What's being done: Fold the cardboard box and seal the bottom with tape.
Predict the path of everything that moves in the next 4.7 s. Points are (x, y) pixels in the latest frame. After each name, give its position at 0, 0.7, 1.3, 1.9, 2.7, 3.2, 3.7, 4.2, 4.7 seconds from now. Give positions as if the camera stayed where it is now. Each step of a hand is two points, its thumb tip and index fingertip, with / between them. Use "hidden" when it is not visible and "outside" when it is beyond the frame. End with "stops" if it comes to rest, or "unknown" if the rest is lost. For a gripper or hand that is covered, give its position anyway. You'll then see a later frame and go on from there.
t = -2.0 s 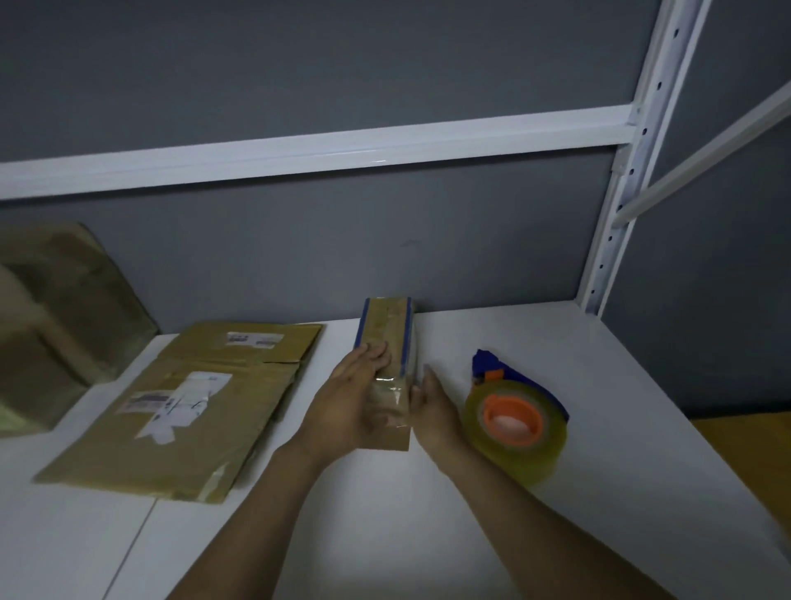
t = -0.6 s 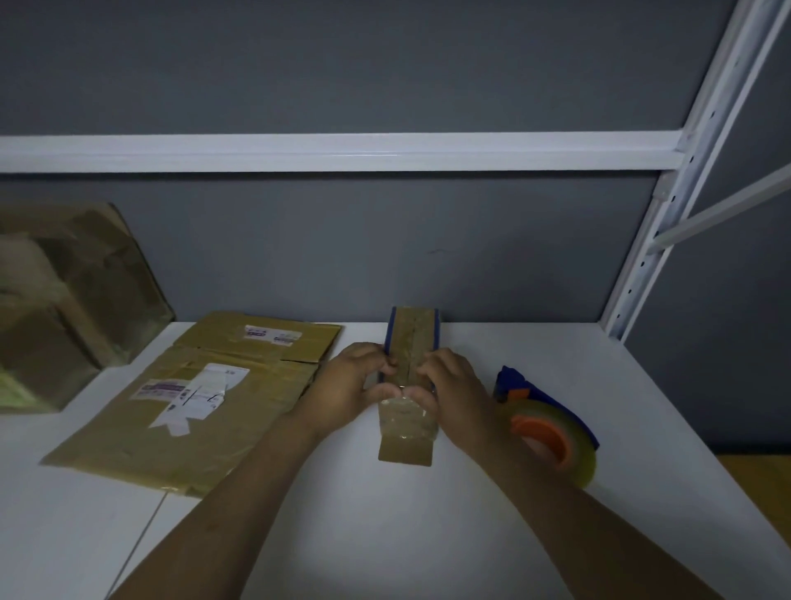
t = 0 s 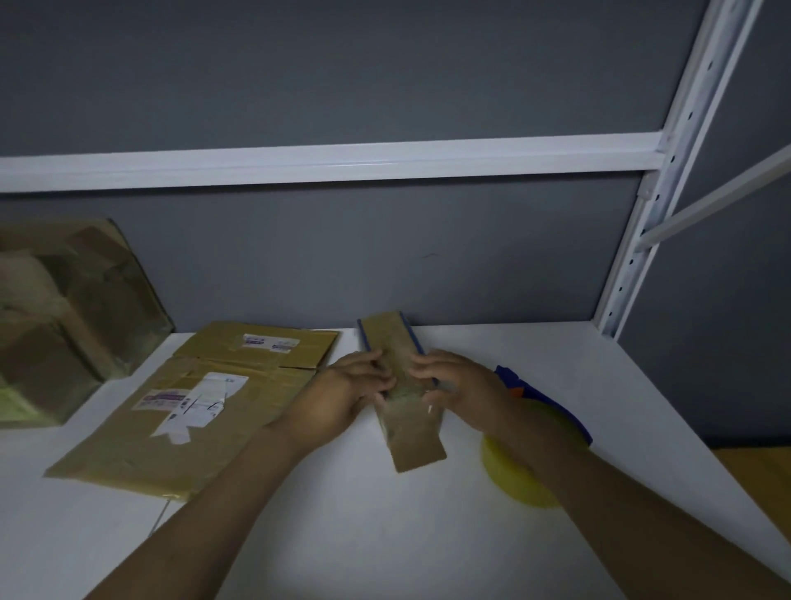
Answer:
small cardboard box with blue stripes: (400, 386) (393, 380) (419, 389) (416, 387) (416, 387) (416, 387) (416, 387) (397, 372) (401, 372)
blue and orange tape dispenser: (535, 439) (535, 439) (534, 441) (524, 388) (526, 435) (546, 417) (512, 424) (491, 412) (500, 418)
left hand: (385, 391)/(391, 379) (383, 390)/(360, 341) (431, 401)/(414, 365) (481, 398)/(467, 358) (434, 361)/(430, 374) (372, 367)/(374, 375) (366, 368)/(359, 365) (412, 423)/(408, 350) (427, 432)/(415, 354)
right hand: (420, 394)/(410, 367) (426, 377)/(433, 364) (532, 408)/(543, 393) (511, 372)/(543, 333) (501, 419)/(499, 344) (515, 402)/(499, 338) (489, 417)/(474, 356) (473, 410)/(459, 348) (471, 406)/(446, 359)

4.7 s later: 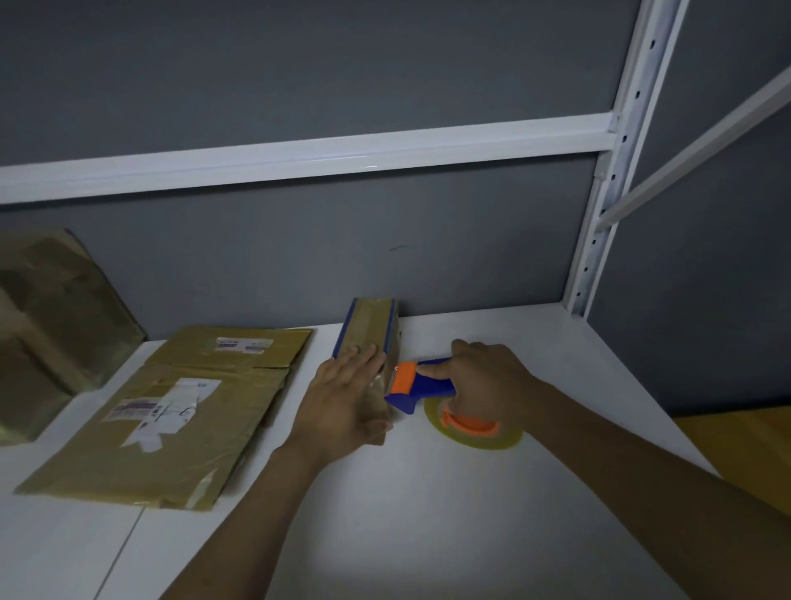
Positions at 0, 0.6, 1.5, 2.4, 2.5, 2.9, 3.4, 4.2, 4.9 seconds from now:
blue and orange tape dispenser: (462, 402) (465, 411) (517, 397) stops
left hand: (394, 422)/(382, 346) (395, 425)/(381, 352) (387, 406)/(366, 335) (335, 389)/(346, 349) (333, 390)/(345, 347) (339, 386)/(348, 349) (350, 384)/(348, 350) (342, 377)/(345, 348) (366, 384)/(344, 359)
right hand: (438, 393)/(412, 348) (445, 394)/(437, 354) (388, 346)/(373, 358) (374, 381)/(369, 346) (372, 381)/(368, 346) (371, 381)/(371, 348) (373, 395)/(369, 348) (359, 375)/(368, 346) (381, 358)/(386, 352)

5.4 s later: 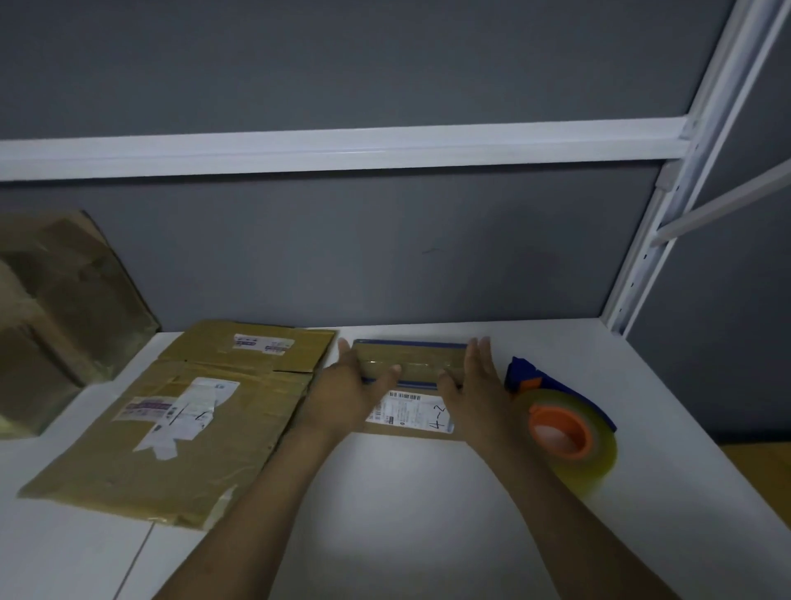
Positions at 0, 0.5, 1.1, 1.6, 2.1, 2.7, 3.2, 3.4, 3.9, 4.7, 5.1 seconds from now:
small cardboard box with blue stripes: (410, 386) (409, 382) (406, 401) (411, 419) (411, 427) (407, 409) (404, 378) (349, 365) (41, 473) outside outside
left hand: (398, 363)/(353, 349) (351, 389)/(345, 357) (369, 435)/(305, 373) (359, 430)/(346, 390) (363, 428)/(357, 417) (353, 347)/(327, 360) (361, 398)/(318, 333) (301, 390)/(221, 330) outside outside outside
right hand: (445, 371)/(467, 335) (462, 384)/(480, 429) (441, 428)/(456, 392) (481, 366)/(471, 383) (472, 377)/(471, 366) (470, 384)/(479, 372) (439, 377)/(459, 336) (392, 349)/(406, 312) outside/(61, 409) outside outside

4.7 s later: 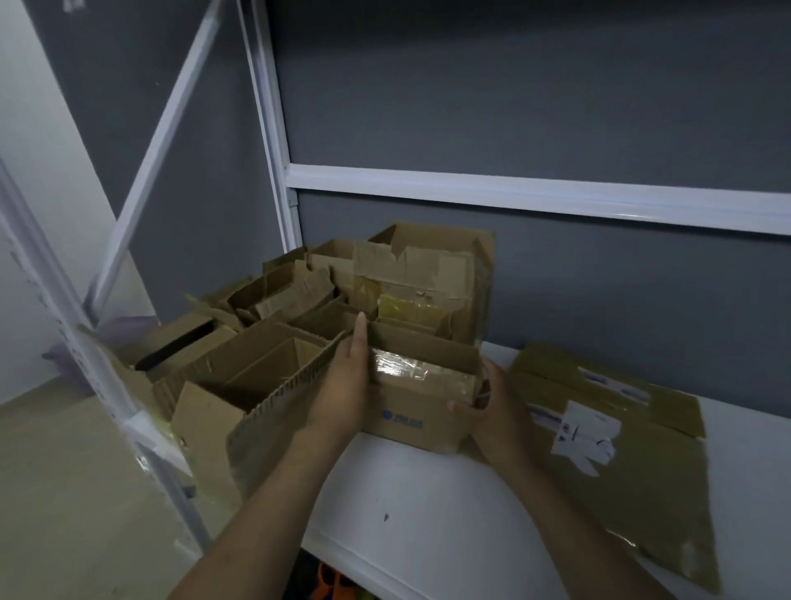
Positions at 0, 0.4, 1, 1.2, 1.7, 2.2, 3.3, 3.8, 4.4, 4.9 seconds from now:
small cardboard box with blue stripes: (417, 387) (407, 390) (387, 382) stops
large yellowish cardboard box: (608, 452) (608, 452) (580, 440) (602, 449) (625, 430) (738, 342) outside outside outside outside
small flattened brown cardboard box: hidden hidden hidden hidden (634, 506) (634, 506) outside outside stops
left hand: (380, 383)/(357, 312) (371, 382)/(361, 328) (505, 390)/(493, 345) (576, 459)/(565, 404) (637, 477)/(624, 443) (755, 310)/(742, 328) outside/(763, 501) outside outside outside
right hand: (446, 403)/(476, 358) (433, 395)/(454, 347) (565, 442)/(582, 426) (649, 486)/(657, 467) (727, 552)/(684, 462) outside outside outside outside outside

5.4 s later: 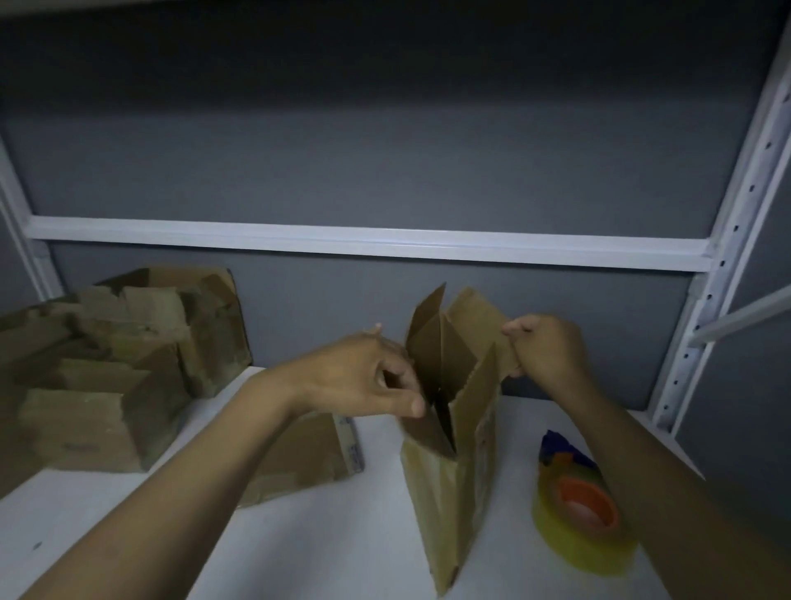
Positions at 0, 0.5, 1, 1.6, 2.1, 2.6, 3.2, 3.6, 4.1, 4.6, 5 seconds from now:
blue and orange tape dispenser: (583, 505) (583, 505) (583, 505) (583, 505) (583, 505) (583, 505) (583, 505) (595, 468) (518, 361) (511, 365) (503, 364)
large yellowish cardboard box: (454, 433) (490, 448) (477, 426) (455, 420) (442, 429) (441, 439) (463, 445) (476, 454) (476, 448) (475, 429) (475, 429)
left hand: (429, 407)/(422, 404) (506, 433)/(435, 429) (475, 413)/(447, 393) (431, 392)/(404, 399) (442, 368)/(418, 327) (425, 376)/(391, 365) (496, 440)/(478, 384) (513, 454)/(484, 385) (500, 394)/(491, 395) (446, 327)/(450, 334) (395, 356)/(402, 358)
right hand: (522, 328)/(504, 339) (553, 332)/(538, 337) (497, 405)/(508, 380) (495, 404)/(503, 360) (497, 414)/(486, 410) (497, 399)/(490, 386) (595, 477)/(616, 457) (618, 471)/(640, 484) (532, 356)/(551, 338) (523, 369)/(511, 318) (511, 368)/(494, 314)

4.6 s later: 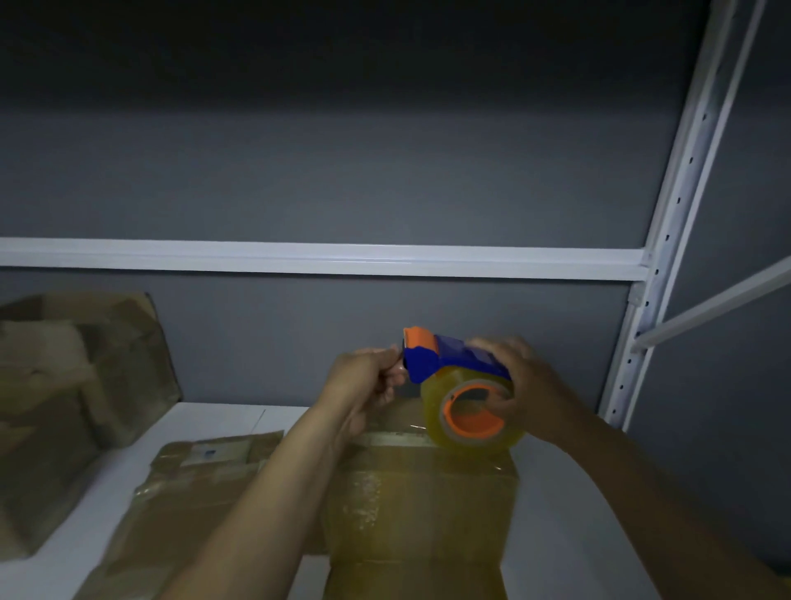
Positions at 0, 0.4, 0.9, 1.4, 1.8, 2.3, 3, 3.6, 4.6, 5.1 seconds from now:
blue and orange tape dispenser: (466, 396) (458, 396) (476, 393) (466, 414) (463, 417) (473, 404) (514, 417) (543, 410) (573, 437) (544, 486)
large yellowish cardboard box: (418, 495) (418, 495) (418, 495) (418, 495) (418, 495) (442, 510) (470, 505) (487, 494) (505, 460) (496, 457)
left hand: (396, 354)/(399, 362) (342, 388)/(349, 391) (353, 407)/(356, 415) (344, 420)/(346, 441) (346, 425)/(335, 414) (422, 482)/(392, 395) (428, 490)/(405, 400) (441, 488)/(420, 399) (474, 479)/(460, 399) (473, 490)/(474, 402)
right hand: (480, 397)/(464, 340) (466, 398)/(446, 336) (475, 382)/(442, 342) (436, 405)/(418, 375) (423, 409)/(412, 386) (440, 402)/(424, 379) (470, 416)/(451, 394) (506, 401)/(483, 378) (533, 416)/(516, 390) (529, 483)/(520, 430)

